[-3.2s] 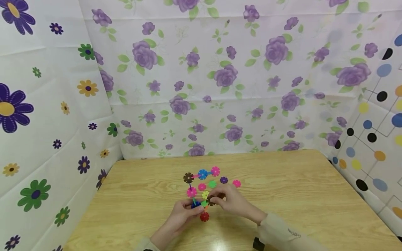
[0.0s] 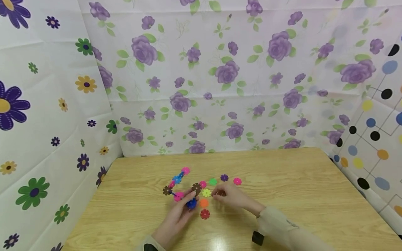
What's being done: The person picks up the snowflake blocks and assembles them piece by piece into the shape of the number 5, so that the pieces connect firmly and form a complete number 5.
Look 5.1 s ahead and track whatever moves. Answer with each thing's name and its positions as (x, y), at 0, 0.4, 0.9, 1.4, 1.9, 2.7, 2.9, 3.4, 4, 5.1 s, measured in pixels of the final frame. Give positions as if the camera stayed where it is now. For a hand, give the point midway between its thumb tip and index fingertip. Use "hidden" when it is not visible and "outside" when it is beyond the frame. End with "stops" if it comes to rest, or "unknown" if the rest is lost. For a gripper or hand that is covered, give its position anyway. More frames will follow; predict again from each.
multicolored snowflake block assembly: (179, 197) (177, 197) (178, 197) (178, 197) (180, 197) (182, 198) (183, 197) (182, 195) (181, 193) (195, 188)
brown snowflake block: (197, 188) (195, 191) (196, 192) (197, 192) (199, 193) (202, 195) (203, 195) (202, 193) (199, 186) (208, 171)
orange snowflake block: (204, 203) (204, 203) (203, 202) (207, 201) (209, 195) (209, 193) (208, 194) (208, 193) (207, 184) (213, 165)
left hand: (192, 188) (190, 190) (191, 191) (191, 191) (194, 190) (197, 191) (198, 193) (198, 191) (195, 184) (200, 175)
right hand: (210, 194) (207, 200) (200, 200) (204, 200) (208, 191) (207, 192) (208, 194) (207, 192) (204, 188) (203, 178)

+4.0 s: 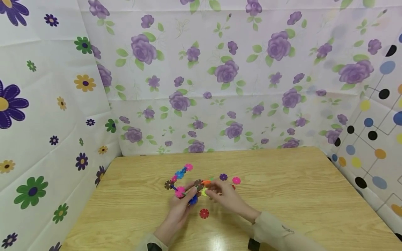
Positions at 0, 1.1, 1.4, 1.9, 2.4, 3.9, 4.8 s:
multicolored snowflake block assembly: (180, 192) (194, 187) (205, 186) (219, 193) (221, 194) (213, 192) (213, 207)
brown snowflake block: (199, 185) (207, 170) (211, 165) (211, 172) (209, 175) (204, 171) (214, 183)
orange snowflake block: (206, 183) (212, 164) (214, 157) (209, 164) (205, 168) (200, 163) (212, 175)
left hand: (194, 183) (199, 174) (212, 197) (199, 189) (207, 173) (200, 165) (214, 181)
right hand: (203, 187) (202, 177) (208, 173) (212, 177) (211, 179) (212, 170) (211, 173)

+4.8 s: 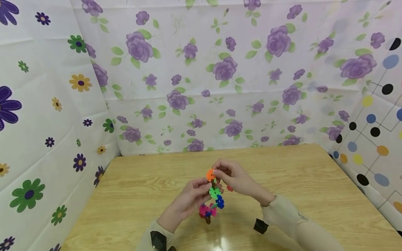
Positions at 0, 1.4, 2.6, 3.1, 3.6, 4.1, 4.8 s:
multicolored snowflake block assembly: (212, 208) (204, 206) (200, 205) (200, 208) (210, 211) (215, 203) (208, 196)
brown snowflake block: (214, 183) (210, 183) (210, 185) (211, 190) (215, 186) (209, 181) (202, 178)
orange snowflake block: (211, 175) (222, 165) (215, 177) (214, 183) (215, 178) (206, 172) (198, 169)
left hand: (213, 181) (211, 180) (208, 181) (208, 185) (212, 177) (206, 171) (197, 168)
right hand: (210, 173) (218, 164) (213, 176) (212, 180) (212, 174) (213, 168) (227, 180)

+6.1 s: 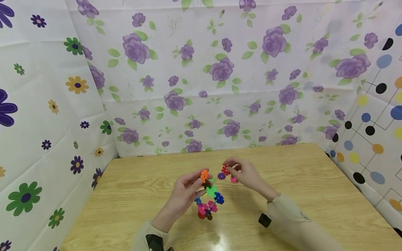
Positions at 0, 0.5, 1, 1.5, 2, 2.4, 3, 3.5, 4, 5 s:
multicolored snowflake block assembly: (212, 206) (212, 208) (209, 210) (202, 207) (202, 208) (210, 207) (210, 206) (209, 208) (208, 211) (208, 215)
brown snowflake block: (207, 184) (212, 188) (214, 191) (211, 192) (209, 189) (207, 185) (204, 184) (203, 186) (203, 188) (206, 191)
orange snowflake block: (205, 175) (211, 179) (214, 184) (213, 185) (210, 181) (205, 176) (202, 176) (202, 177) (202, 179) (205, 182)
red snowflake block: (225, 170) (218, 171) (215, 180) (214, 182) (211, 176) (205, 170) (201, 169) (199, 170) (200, 172) (205, 174)
left hand: (203, 172) (209, 175) (213, 180) (212, 183) (209, 176) (202, 170) (198, 169) (197, 170) (197, 171) (201, 174)
right hand: (221, 166) (214, 166) (210, 173) (209, 176) (206, 170) (211, 162) (219, 166) (225, 172) (230, 177) (228, 170)

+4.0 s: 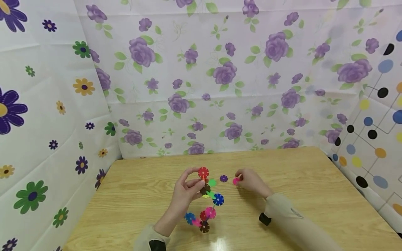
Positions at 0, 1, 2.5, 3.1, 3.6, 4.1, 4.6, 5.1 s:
multicolored snowflake block assembly: (210, 213) (210, 216) (211, 220) (212, 220) (218, 216) (221, 216) (216, 217) (193, 208)
brown snowflake block: (205, 190) (208, 193) (211, 196) (210, 195) (211, 194) (211, 194) (204, 195) (184, 189)
orange snowflake block: (205, 181) (208, 183) (211, 187) (210, 186) (209, 185) (207, 185) hidden hidden
red snowflake block: (203, 173) (208, 175) (212, 178) (211, 177) (208, 177) (205, 178) (198, 178) (180, 174)
pink snowflake block: (237, 181) (233, 175) (217, 174) (215, 173) (211, 172) (207, 172) (202, 172) (181, 169)
left hand: (200, 173) (204, 176) (207, 178) (207, 177) (208, 177) (206, 175) (201, 175) (183, 172)
right hand: (232, 180) (230, 173) (218, 174) (214, 173) (211, 169) (210, 166) (211, 179) (210, 199)

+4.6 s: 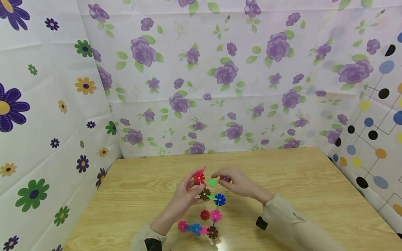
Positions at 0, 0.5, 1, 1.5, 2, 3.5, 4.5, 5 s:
multicolored snowflake block assembly: (216, 216) (194, 207) (189, 203) (192, 214) (196, 222) (209, 234) (219, 231) (220, 227)
brown snowflake block: (205, 195) (185, 189) (178, 185) (184, 192) (190, 199) (203, 210) (208, 210) (208, 207)
red snowflake block: (199, 178) (181, 173) (171, 171) (180, 177) (189, 182) (204, 193) stops
pink snowflake block: (203, 171) (182, 168) (172, 165) (184, 170) (193, 175) (205, 187) stops
red snowflake block: (205, 215) (205, 215) (204, 214) (207, 208) (215, 183) (215, 181) (212, 179) (208, 176)
left hand: (202, 175) (184, 171) (174, 168) (182, 174) (190, 179) (206, 184) (208, 181) (204, 174)
right hand: (212, 179) (210, 199) (201, 211) (204, 207) (210, 180) (212, 179) (208, 174) (208, 170)

